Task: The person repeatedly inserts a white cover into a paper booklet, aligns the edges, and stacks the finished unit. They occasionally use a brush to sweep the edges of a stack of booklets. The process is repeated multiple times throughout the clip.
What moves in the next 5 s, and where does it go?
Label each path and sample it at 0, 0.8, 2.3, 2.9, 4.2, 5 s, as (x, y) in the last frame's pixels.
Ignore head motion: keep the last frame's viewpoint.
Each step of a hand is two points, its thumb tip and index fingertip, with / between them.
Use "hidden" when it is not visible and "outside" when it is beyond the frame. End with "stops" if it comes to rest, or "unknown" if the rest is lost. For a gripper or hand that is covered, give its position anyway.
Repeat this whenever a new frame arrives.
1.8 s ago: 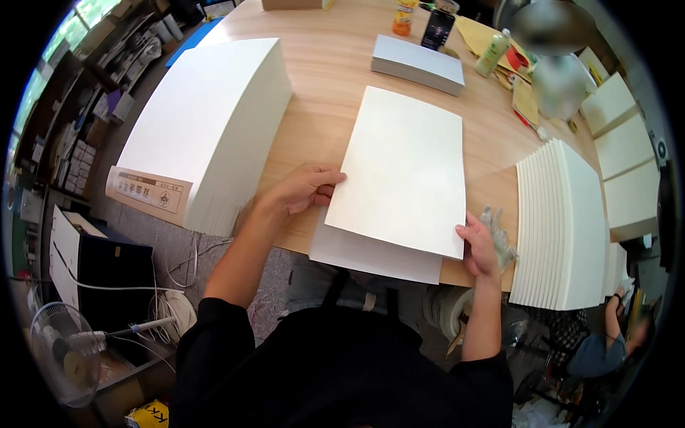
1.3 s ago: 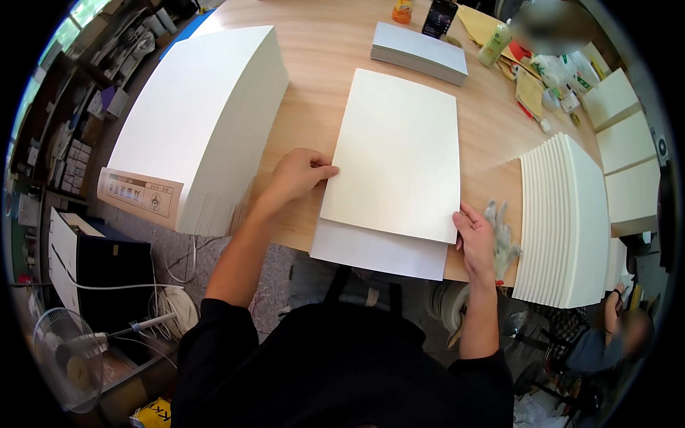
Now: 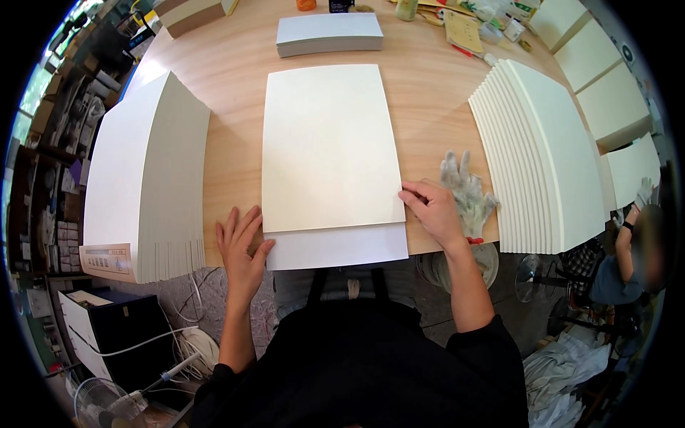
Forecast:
cream paper pad: (330, 144) (327, 145) (328, 139) (323, 133) (326, 142) (134, 158)
brown printed cover strip with white back: (336, 245) (343, 239) (353, 206) (326, 215) (337, 209) (136, 226)
grey work glove with red cuff: (468, 197) (454, 192) (435, 212) (353, 210) (451, 202) (450, 227)
left hand: (272, 242)/(263, 217) (332, 267)/(341, 207) (330, 195)/(380, 189) (337, 195)/(379, 195) (324, 222)/(341, 205) (109, 228)/(105, 220)
right hand: (403, 194)/(404, 185) (442, 216)/(445, 202) (417, 178)/(418, 168) (350, 239)/(346, 232) (459, 199)/(457, 190) (241, 103)/(233, 95)

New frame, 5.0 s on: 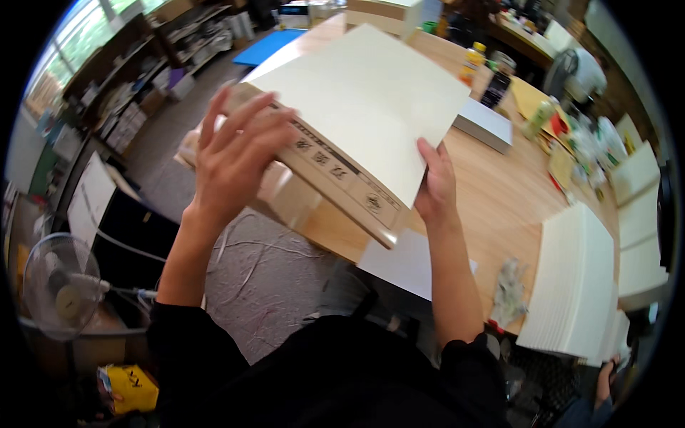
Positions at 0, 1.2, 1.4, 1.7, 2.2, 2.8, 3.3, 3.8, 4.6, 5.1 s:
cream paper pad: (359, 118) (329, 107) stops
cream paper pad: (595, 278) (595, 278) (595, 278) (595, 278) (594, 291) (568, 267) (459, 209) (440, 201) stops
brown printed cover strip with white back: (321, 163) (227, 164) stops
grey work glove with red cuff: (508, 293) (512, 280) (507, 274) (519, 292) (511, 288) stops
left hand: (278, 144)/(285, 135) (322, 142)/(346, 106) (545, 247)/(567, 235) (559, 333)/(573, 327) (566, 323)/(578, 325) (555, 226)/(560, 225) (411, 183)/(418, 192) (388, 201)/(384, 203) (356, 253)/(362, 231) (352, 252)/(362, 230)
right hand: (421, 138)/(411, 126) (498, 283)/(504, 277) (493, 284)/(498, 279) (515, 323)/(523, 318) (527, 340)/(537, 347) (560, 360)/(552, 333) (501, 266)/(495, 247) (480, 258)/(479, 250) (477, 264)/(475, 261) (475, 264)/(476, 260)

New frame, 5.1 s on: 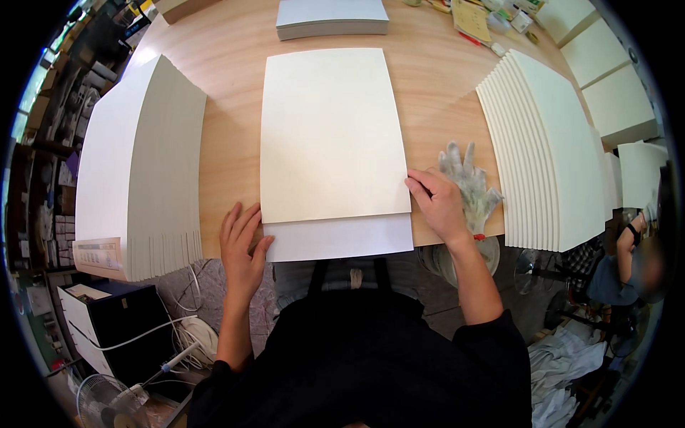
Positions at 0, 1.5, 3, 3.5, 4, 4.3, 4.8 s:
cream paper pad: (333, 131) (330, 134) (331, 117) (324, 119) (328, 123) (327, 128) (334, 98)
brown printed cover strip with white back: (338, 236) (342, 229) (329, 205) (322, 208) (343, 198) (337, 201) (336, 135)
grey work glove with red cuff: (469, 190) (469, 190) (376, 195) (367, 198) (466, 190) (470, 182) (466, 187)
left hand: (265, 239)/(260, 212) (300, 229)/(302, 193) (338, 184)/(382, 182) (350, 176)/(388, 184) (345, 180)/(390, 176) (325, 211)/(339, 190) (258, 100)/(260, 99)
right hand: (409, 181)/(411, 175) (392, 229)/(393, 206) (367, 228)/(362, 219) (359, 230)/(351, 219) (453, 206)/(452, 202) (469, 185)/(469, 175) (384, 113)/(368, 120)

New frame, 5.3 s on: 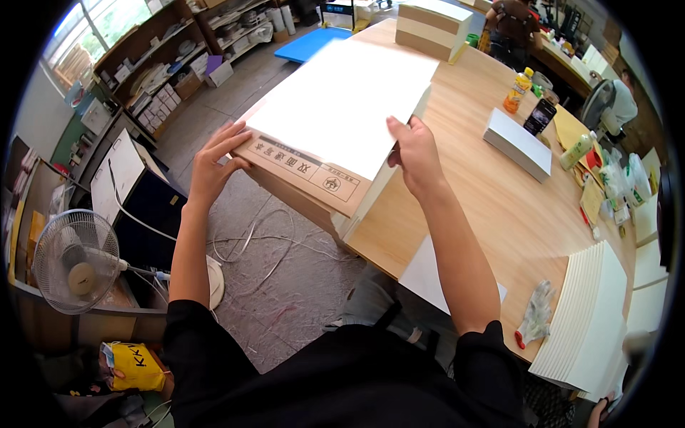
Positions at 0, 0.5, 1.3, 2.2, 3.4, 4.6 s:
cream paper pad: (342, 112) (343, 117) (376, 113) stops
cream paper pad: (610, 316) (610, 316) (610, 316) (608, 321) (485, 228) (478, 228)
left hand: (252, 166)/(250, 130) (243, 155)/(240, 128) (569, 355)/(582, 353) (589, 356)/(596, 351) (445, 216)/(436, 221) (398, 268)/(408, 246)
right hand: (392, 114)/(392, 116) (399, 128)/(397, 131) (518, 331)/(526, 326) (545, 368)/(571, 374) (508, 292)/(512, 276) (507, 291)/(509, 284)

